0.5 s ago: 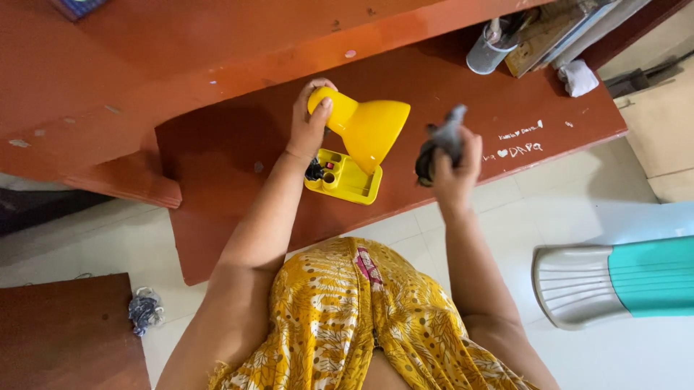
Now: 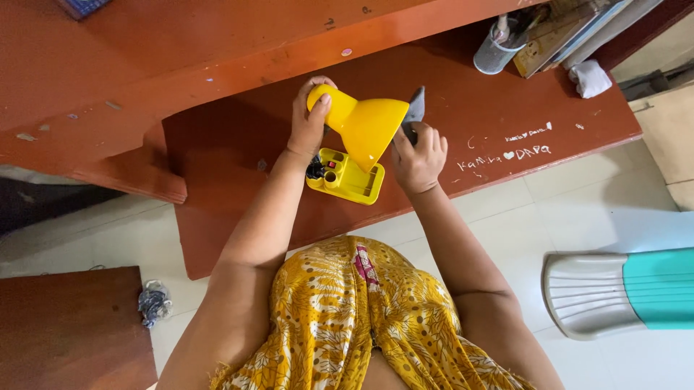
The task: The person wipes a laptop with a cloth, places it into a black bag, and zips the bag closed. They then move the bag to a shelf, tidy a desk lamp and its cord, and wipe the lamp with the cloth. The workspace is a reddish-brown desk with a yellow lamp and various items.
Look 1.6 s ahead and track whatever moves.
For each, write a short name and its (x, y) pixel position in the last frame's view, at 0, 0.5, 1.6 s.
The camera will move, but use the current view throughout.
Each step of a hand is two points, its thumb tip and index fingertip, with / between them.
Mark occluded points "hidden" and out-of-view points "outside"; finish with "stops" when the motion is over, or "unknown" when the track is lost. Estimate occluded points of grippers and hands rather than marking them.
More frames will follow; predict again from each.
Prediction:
dark grey cloth: (413, 117) (384, 188) (438, 151)
right hand: (396, 136)/(394, 121) (382, 175)/(375, 151) (449, 150)/(450, 130)

